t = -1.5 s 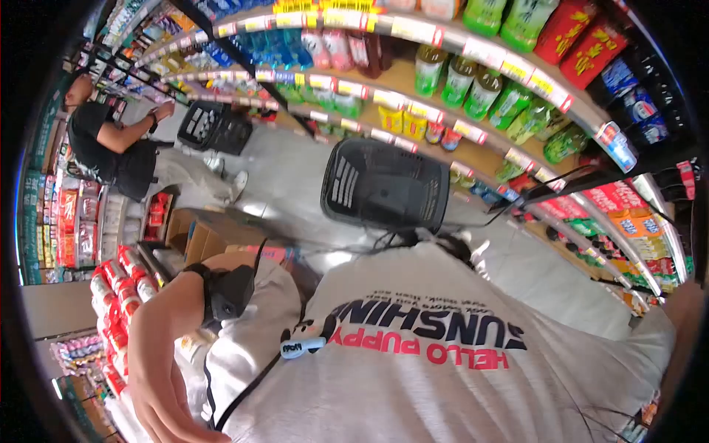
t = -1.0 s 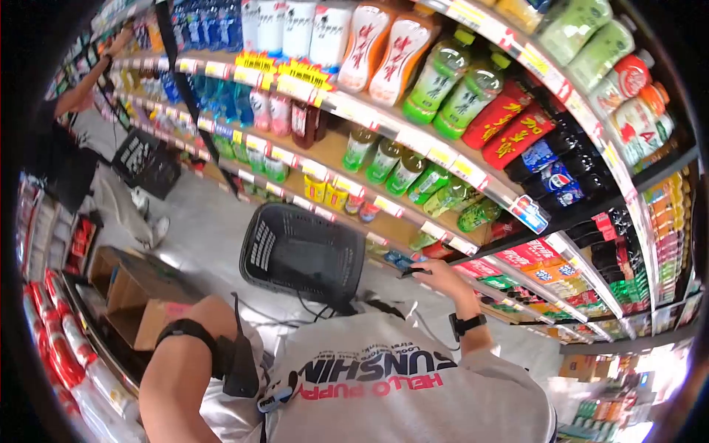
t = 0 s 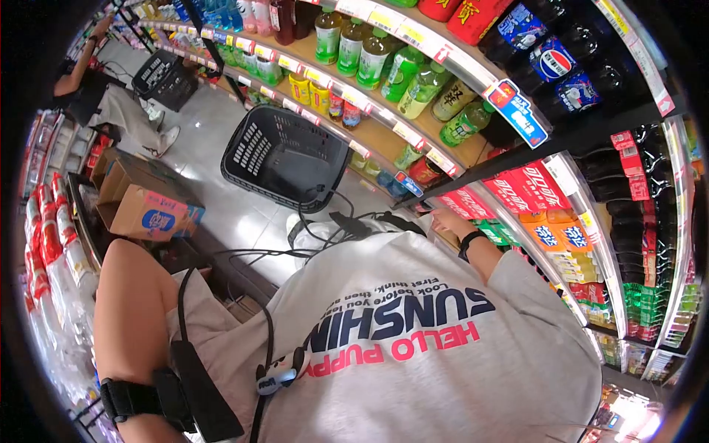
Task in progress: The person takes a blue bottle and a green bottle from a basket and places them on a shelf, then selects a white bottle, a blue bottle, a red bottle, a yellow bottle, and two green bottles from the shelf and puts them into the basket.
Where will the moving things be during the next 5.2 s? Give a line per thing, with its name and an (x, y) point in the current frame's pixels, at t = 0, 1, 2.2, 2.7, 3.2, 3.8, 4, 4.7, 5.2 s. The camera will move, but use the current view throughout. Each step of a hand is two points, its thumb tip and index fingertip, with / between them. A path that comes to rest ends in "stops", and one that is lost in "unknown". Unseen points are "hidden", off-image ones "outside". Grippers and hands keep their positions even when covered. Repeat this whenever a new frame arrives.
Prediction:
small yellow-green tea bottle: (407, 156) (407, 156) hidden hidden (405, 162) (326, 170) (308, 170) (311, 191) (310, 191)
left hand: outside outside (433, 154)/(429, 174) (420, 148)/(427, 151) (391, 156)/(400, 164) (311, 167)/(322, 168) (297, 171)/(303, 174) (295, 183)/(299, 184) (322, 153)/(328, 155)
right hand: (430, 213)/(428, 217) (434, 221)/(433, 228) (425, 192)/(421, 192) (417, 162)/(413, 162) (420, 162)/(410, 163) (324, 165)/(321, 163) (306, 163)/(305, 166) (302, 189)/(305, 189) (335, 162)/(336, 159)

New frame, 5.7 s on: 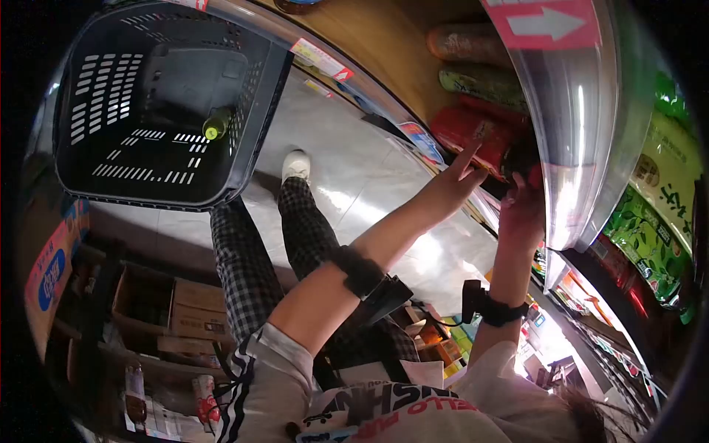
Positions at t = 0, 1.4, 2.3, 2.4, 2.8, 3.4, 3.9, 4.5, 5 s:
dark drink bottle with red label: (479, 141) (199, 97) (229, 88) stops
red iced tea bottle: outside outside outside outside outside (270, 15) (121, 120) (138, 126) (130, 113)
left hand: (486, 174)/(476, 142) (126, 131)/(149, 115) (177, 106)/(191, 100) (174, 101)/(186, 92) (236, 6)/outside (182, 97)/(168, 30) (123, 141)/(120, 133) (111, 150)/(119, 152) (108, 140)/(115, 131)
right hand: (550, 192)/(541, 168) (170, 98)/(174, 102) (209, 92)/(220, 80) (205, 89)/(218, 78) outside (291, 39)/(315, 26) (104, 143)/(111, 143) (131, 147)/(133, 132) (126, 126)/(131, 113)

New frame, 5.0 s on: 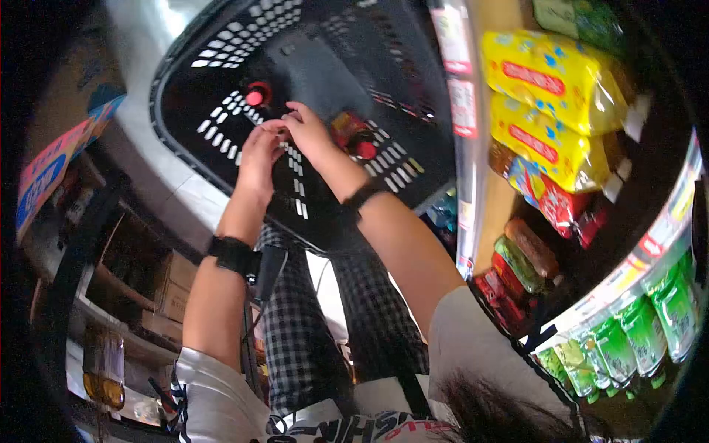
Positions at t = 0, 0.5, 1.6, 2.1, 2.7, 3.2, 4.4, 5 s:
red iced tea bottle: (545, 194) (547, 194) (337, 136) (267, 69) (258, 87) (256, 92) stops
large yellow pear drink bottle: (551, 150) (551, 150) (551, 150) (551, 150) (551, 150) (551, 150) (370, 109) (289, 37)
left hand: (273, 128)/(280, 120) (554, 220)/(555, 190) (309, 148)/(329, 135) (250, 68)/(268, 67) (257, 67)/(251, 69) (543, 170)/(555, 136) (360, 214)/(339, 126) (294, 59)/(299, 55)
right hand: (283, 118)/(288, 102) (559, 253)/(559, 229) (385, 173)/(360, 154) (255, 72)/(261, 72) (264, 81)/(271, 73) (592, 213)/(588, 186) (411, 151)/(393, 148) (294, 30)/(287, 42)

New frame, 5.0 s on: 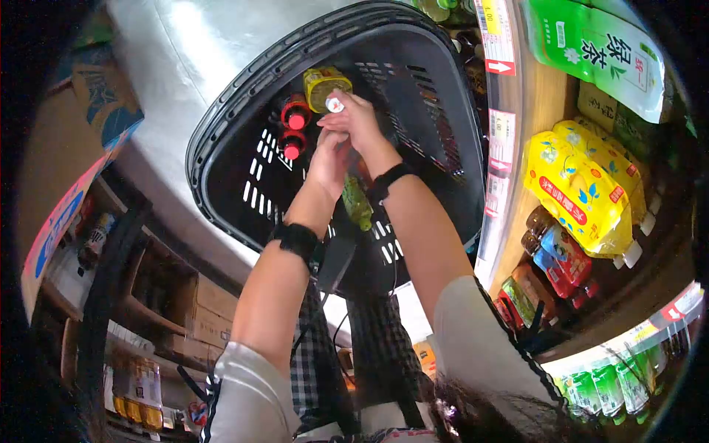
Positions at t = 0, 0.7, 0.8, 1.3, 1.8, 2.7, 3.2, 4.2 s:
large yellow pear drink bottle: (576, 194) (576, 194) (576, 194) (577, 209) (519, 269) (327, 127) (321, 121) (321, 121)
green tea bottle with white-green label: (598, 55) (598, 55) (598, 55) (598, 55) (598, 55) (598, 55) (599, 60) (600, 73)
left hand: (342, 132)/(344, 121) (392, 154)/(387, 134) (475, 174)/(468, 142) (563, 266)/(582, 217) (510, 349)/(509, 291) (300, 158)/(309, 150) (398, 136)/(400, 121) (619, 158)/(604, 53)
right hand: (339, 92)/(330, 101) (451, 158)/(443, 139) (529, 215)/(526, 202) (620, 306)/(634, 271) (558, 377)/(550, 352) (328, 128)/(331, 120) (504, 164)/(495, 145) unknown

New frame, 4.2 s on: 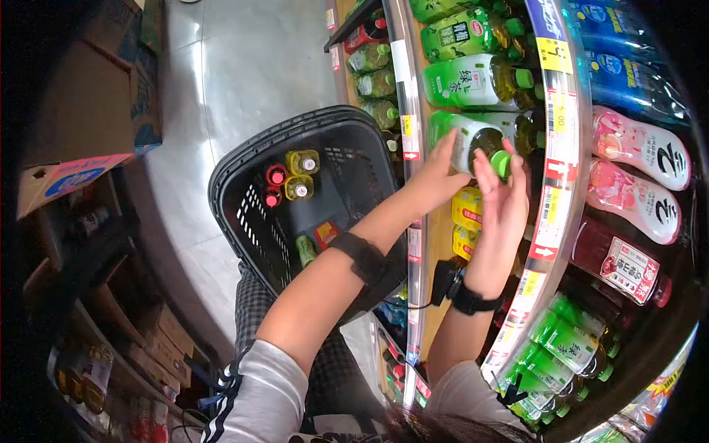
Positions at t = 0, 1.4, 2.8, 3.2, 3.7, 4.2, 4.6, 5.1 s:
green tea bottle with white-green label: (465, 142) (329, 179) stops
left hand: (461, 177)/(451, 128) (317, 233)/(319, 229) unknown
right hand: (516, 159)/(508, 149) (338, 173)/(337, 170) outside outside outside (395, 442)/(391, 435) (382, 416)/(379, 407) (379, 306)/(377, 299)

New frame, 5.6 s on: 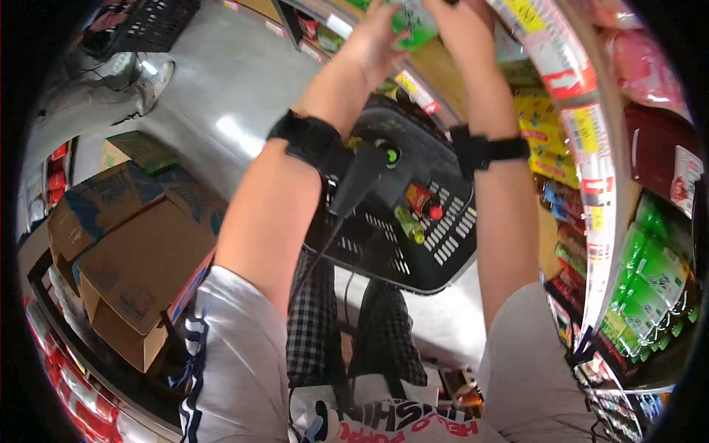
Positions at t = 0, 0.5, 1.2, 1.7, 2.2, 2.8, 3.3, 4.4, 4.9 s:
green tea bottle with white-green label: (412, 22) (451, 77) (410, 228) (410, 181) (412, 163) stops
bright green plum tea bottle: outside outside outside outside outside outside (365, 14) (450, 218) (413, 210)
left hand: (398, 1)/(398, 2) (439, 32)/(449, 45) (409, 228)/(398, 227) (371, 215)/(376, 214) (372, 164)/(382, 160) outside (323, 1)/(352, 9) (450, 222)/(431, 210) (409, 223)/(403, 215)
right hand: outside (462, 105)/(474, 96) (427, 249)/(429, 244) (417, 179)/(422, 176) (418, 164)/(418, 158) outside (386, 26)/(379, 20) (477, 241)/(473, 237) (437, 212)/(431, 210)

